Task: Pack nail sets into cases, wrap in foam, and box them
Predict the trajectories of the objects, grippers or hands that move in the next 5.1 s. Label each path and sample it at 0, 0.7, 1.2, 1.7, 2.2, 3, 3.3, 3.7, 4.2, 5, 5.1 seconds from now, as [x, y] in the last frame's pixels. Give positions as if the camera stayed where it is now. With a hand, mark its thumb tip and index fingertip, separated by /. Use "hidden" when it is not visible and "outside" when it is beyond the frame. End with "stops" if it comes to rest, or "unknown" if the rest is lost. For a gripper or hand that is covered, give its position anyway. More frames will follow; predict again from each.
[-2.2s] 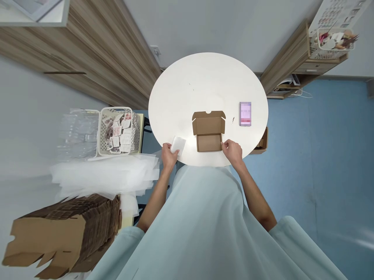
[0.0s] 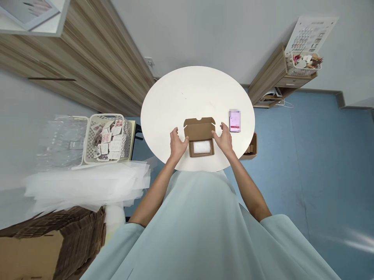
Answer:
small brown cardboard mailer box: [201, 142] [201, 139] [202, 143] [203, 144] [202, 148] [202, 146] [202, 147] [201, 153] stops
left hand: [187, 138]/[179, 128] [192, 135]/[186, 123] [192, 151]/[191, 140] [190, 155]/[192, 147] [190, 160]/[193, 153] [189, 156]/[190, 149] [190, 153]/[191, 149] [188, 152]/[189, 151] [189, 153]/[189, 148] stops
right hand: [214, 132]/[219, 123] [213, 132]/[218, 121] [213, 151]/[215, 140] [216, 154]/[214, 146] unknown

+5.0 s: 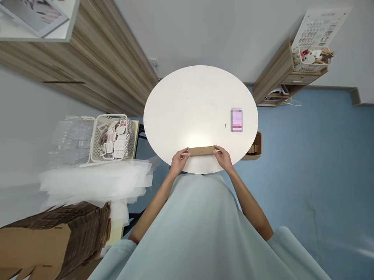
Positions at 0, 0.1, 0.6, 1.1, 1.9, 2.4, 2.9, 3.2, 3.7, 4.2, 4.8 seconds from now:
small brown cardboard mailer box: [201, 151] [202, 152] [206, 159] [221, 171] [279, 162] [290, 147] [268, 135] [257, 133] [247, 136] stops
left hand: [190, 153]/[189, 148] [190, 155]/[189, 149] [197, 167]/[194, 163] [213, 182]/[208, 173] [275, 167]/[263, 161] [280, 148]/[272, 146] [265, 140]/[260, 138] [256, 138]/[252, 137] [249, 135]/[246, 134] [252, 134]/[249, 133] [287, 132]/[280, 132]
right hand: [214, 150]/[213, 146] [214, 152]/[213, 147] [218, 164]/[217, 159] [237, 177]/[232, 171] [298, 169]/[289, 164] [305, 152]/[303, 152] [273, 138]/[275, 138] [258, 137]/[259, 136] [247, 139]/[246, 139] [250, 140]/[248, 139] [287, 135]/[285, 136]

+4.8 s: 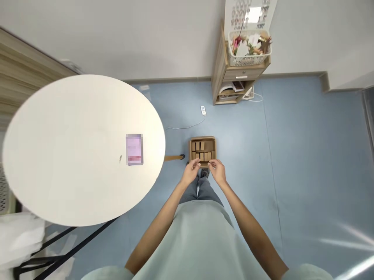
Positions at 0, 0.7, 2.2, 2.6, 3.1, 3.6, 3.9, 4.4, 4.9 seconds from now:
left hand: [203, 163]/[202, 159] [162, 218]/[169, 201] outside outside outside unknown
right hand: [209, 163]/[208, 163] [187, 217]/[190, 213] outside outside outside outside outside outside outside

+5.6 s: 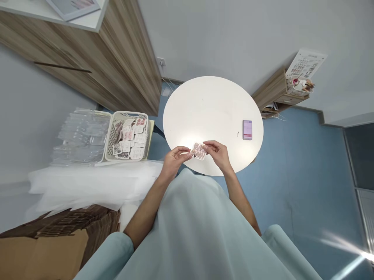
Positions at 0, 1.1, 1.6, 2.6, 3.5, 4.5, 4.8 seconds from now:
card of pink press-on nails: [199, 152] [198, 151] [198, 154] [200, 151] [200, 149] [206, 152] [205, 157]
left hand: [193, 153]/[189, 150] [194, 153]/[192, 150] [194, 158]/[203, 154] [196, 155]/[192, 151] [202, 160]/[200, 157] [200, 151]/[199, 154] [204, 151]/[201, 149]
right hand: [203, 146]/[203, 144] [206, 145]/[207, 149] [206, 146]/[205, 150] [207, 147]/[207, 150] [205, 147]/[206, 153] [218, 152]/[212, 152] [215, 162]/[212, 157]

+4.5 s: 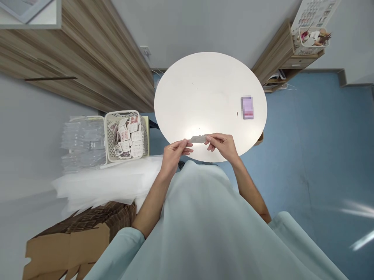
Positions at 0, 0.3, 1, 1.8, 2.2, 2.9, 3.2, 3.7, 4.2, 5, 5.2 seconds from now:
card of pink press-on nails: [198, 139] [198, 145] [198, 141] [180, 143] hidden hidden hidden hidden [182, 142] stops
clear hinged plastic case: hidden hidden hidden hidden hidden hidden [75, 156] [160, 142] [197, 138] [198, 148] [197, 151]
left hand: [189, 139]/[190, 143] [193, 139]/[192, 137] [194, 135]/[191, 136] [167, 140]/[166, 138] [110, 149]/[111, 145] [93, 158]/[78, 154] [89, 155]/[62, 149] [161, 151]/[143, 132] [197, 136]/[197, 135] [203, 153]/[198, 139] [198, 156]/[195, 142]
right hand: [207, 137]/[203, 138] [205, 149]/[204, 144] [202, 147]/[201, 141] [185, 146]/[186, 145] [149, 146]/[153, 147] [123, 153]/[126, 153] [124, 152]/[127, 152] [161, 136]/[166, 136] [201, 139]/[204, 138] [203, 156]/[199, 146] [202, 158]/[198, 148]

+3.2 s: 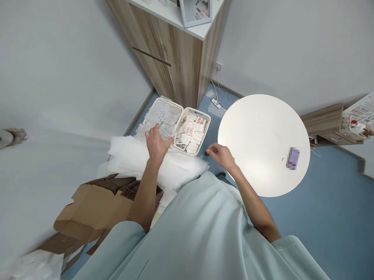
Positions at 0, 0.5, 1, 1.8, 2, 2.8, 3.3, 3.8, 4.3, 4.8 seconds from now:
card of pink press-on nails: hidden hidden [243, 162] [243, 162] [243, 162] [243, 162] [243, 162] [231, 160] [233, 161] [267, 164]
clear hinged plastic case: [165, 132] [244, 160] [266, 169] [262, 177] [261, 179] [262, 173] [253, 172] [225, 167] [228, 165] [249, 165]
left hand: [174, 137]/[161, 123] [242, 167]/[240, 146] [270, 169]/[262, 165] [270, 184]/[260, 168] [266, 185]/[257, 169] [258, 182]/[254, 169] [253, 175]/[246, 164] [225, 172]/[220, 162] [227, 170]/[222, 159] [249, 168]/[245, 159]
right hand: [208, 150]/[208, 151] [251, 156]/[246, 155] [272, 172]/[271, 171] [268, 187]/[260, 174] [268, 189]/[259, 176] [275, 169]/[262, 171] [262, 165]/[253, 170] [231, 163]/[234, 157] [234, 162]/[236, 160] [271, 166]/[269, 165]

